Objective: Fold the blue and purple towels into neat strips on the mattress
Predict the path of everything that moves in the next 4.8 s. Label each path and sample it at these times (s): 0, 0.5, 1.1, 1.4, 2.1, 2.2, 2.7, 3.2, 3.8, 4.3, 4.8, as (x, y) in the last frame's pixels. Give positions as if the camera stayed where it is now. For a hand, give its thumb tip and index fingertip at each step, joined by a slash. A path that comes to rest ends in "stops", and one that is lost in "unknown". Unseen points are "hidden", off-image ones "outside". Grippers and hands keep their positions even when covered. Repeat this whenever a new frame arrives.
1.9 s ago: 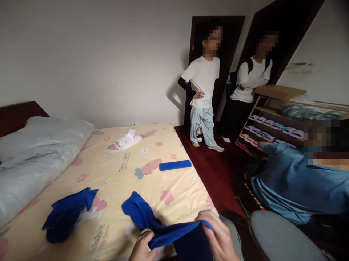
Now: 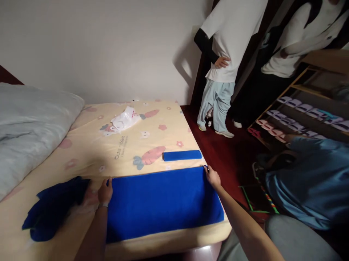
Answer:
blue towel: (162, 202) (158, 201) (158, 203) (160, 203) (160, 203) (160, 203) (160, 202) (161, 202) (158, 206) (149, 208) (137, 214)
left hand: (111, 178)/(109, 179) (125, 228)/(125, 216) (120, 228)/(113, 218) (180, 221)/(180, 206) (187, 229)/(187, 213) (189, 232)/(188, 216) (212, 227)/(212, 217) (229, 222)/(228, 221) (202, 219)/(200, 210) (128, 225)/(130, 225) (95, 244)/(97, 249)
right hand: (205, 166)/(206, 168) (196, 214)/(194, 200) (209, 211)/(212, 198) (174, 204)/(174, 191) (180, 174)/(180, 166) (190, 171)/(191, 164) (205, 169)/(206, 167) (207, 169)/(205, 167) (197, 163)/(191, 162) (138, 168)/(135, 168) (113, 185)/(111, 186)

